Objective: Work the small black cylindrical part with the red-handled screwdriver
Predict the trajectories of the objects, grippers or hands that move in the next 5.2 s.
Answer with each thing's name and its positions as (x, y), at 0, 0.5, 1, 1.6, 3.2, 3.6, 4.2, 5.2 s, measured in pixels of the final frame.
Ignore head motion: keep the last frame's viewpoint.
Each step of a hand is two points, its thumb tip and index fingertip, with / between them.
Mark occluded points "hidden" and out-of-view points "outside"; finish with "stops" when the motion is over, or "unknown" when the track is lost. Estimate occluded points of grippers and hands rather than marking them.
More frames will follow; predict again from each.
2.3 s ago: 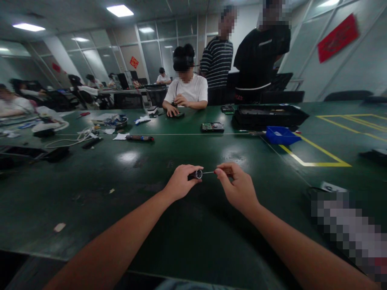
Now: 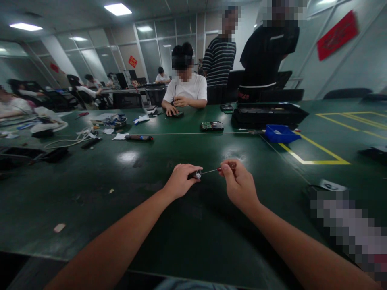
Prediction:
black cylindrical part with silver rim: (195, 175) (195, 174) (187, 166) (198, 181) (23, 182) (37, 177) (53, 172) (191, 173)
small round insert cap: (198, 175) (199, 175) (201, 182) (201, 184) hidden hidden hidden hidden
left hand: (198, 179)/(204, 168) (198, 179)/(203, 170) (196, 166)/(192, 162) (203, 184)/(201, 181) (23, 176)/(22, 172) unknown

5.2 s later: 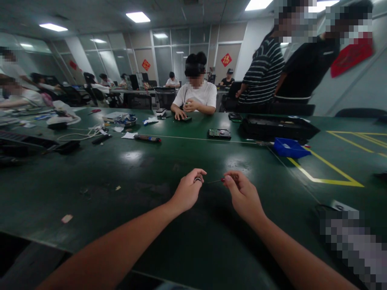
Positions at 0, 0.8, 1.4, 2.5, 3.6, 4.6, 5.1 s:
left hand: (201, 183)/(206, 174) (202, 184)/(206, 174) (204, 186)/(206, 175) (204, 186)/(207, 175) (204, 189)/(208, 178) (200, 176)/(200, 165) (201, 181)/(204, 176)
right hand: (225, 177)/(223, 177) (226, 177)/(223, 174) (221, 179)/(230, 192) (226, 178)/(224, 176) (224, 178)/(222, 177) stops

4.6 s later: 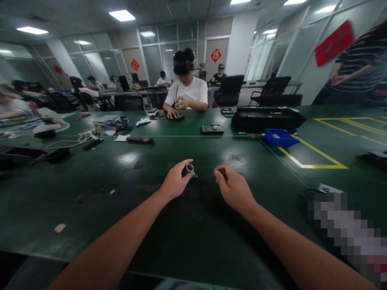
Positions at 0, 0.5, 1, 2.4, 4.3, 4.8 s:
black cylindrical part with silver rim: (188, 169) (192, 177) (189, 177) hidden hidden hidden
left hand: (193, 172)/(193, 161) (195, 177)/(198, 172) (193, 178)/(191, 178) unknown

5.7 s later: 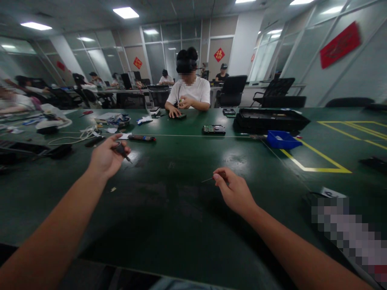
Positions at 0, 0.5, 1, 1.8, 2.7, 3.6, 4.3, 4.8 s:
red-handled screwdriver: (213, 178) (213, 177) (209, 186) (213, 173) (213, 177) (217, 172) (224, 168) (228, 167)
black cylindrical part with silver rim: (121, 151) (185, 170) (191, 176) (191, 173) (191, 175) (194, 175) (191, 170) (201, 178)
small round insert cap: hidden hidden (192, 175) (194, 173) (194, 174) (197, 175) (212, 178) (212, 178)
left hand: (120, 143)/(121, 135) (187, 172)/(196, 163) (192, 180)/(198, 174) (195, 180)/(199, 170) (194, 180)/(198, 170) (196, 179)/(201, 170) (192, 175)/(195, 165) (208, 179)/(210, 180)
right hand: (216, 174)/(213, 175) (215, 174)/(213, 175) (210, 179)/(210, 183) (217, 171)/(215, 171) (214, 178)/(210, 177) (224, 165)/(220, 168) (231, 163)/(227, 165) (233, 163)/(229, 164)

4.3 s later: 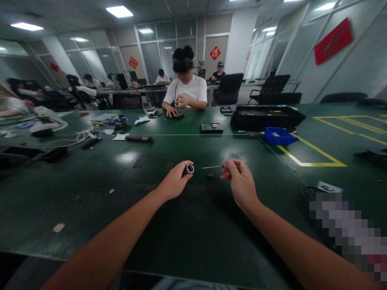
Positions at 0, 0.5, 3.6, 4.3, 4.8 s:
red-handled screwdriver: (222, 166) (226, 164) (217, 177) (217, 180) (214, 181)
black cylindrical part with silver rim: (189, 169) (200, 177) (39, 171) (165, 157) (191, 175)
small round insert cap: (210, 176) (210, 176) hidden hidden (193, 174)
left hand: (191, 174)/(193, 164) (206, 178)/(208, 179) (43, 166)/(38, 159) (162, 154)/(167, 141) (193, 179)/(198, 171)
right hand: (228, 161)/(225, 163) (230, 160)/(226, 161) (213, 161)/(216, 172) (214, 162)/(217, 173) (208, 168)/(214, 177)

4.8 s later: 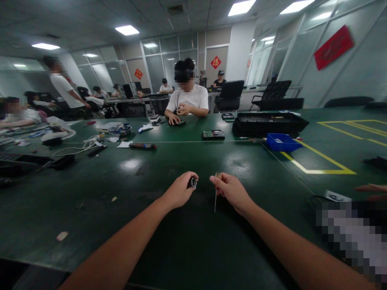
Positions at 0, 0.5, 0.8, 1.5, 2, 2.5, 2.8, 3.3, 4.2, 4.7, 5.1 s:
red-handled screwdriver: (216, 189) (212, 177) (213, 176) (212, 179) (210, 179) (213, 177) (216, 175) (216, 175) (214, 178) stops
right hand: (210, 177)/(216, 185) (215, 175)/(213, 175) (219, 172)/(217, 172) (212, 175)/(219, 185) (213, 177)/(210, 177) (216, 174)/(215, 171) (224, 166)/(219, 172) (221, 168)/(218, 172) (216, 171)/(218, 180) (217, 174)/(213, 173) (216, 176)/(215, 172)

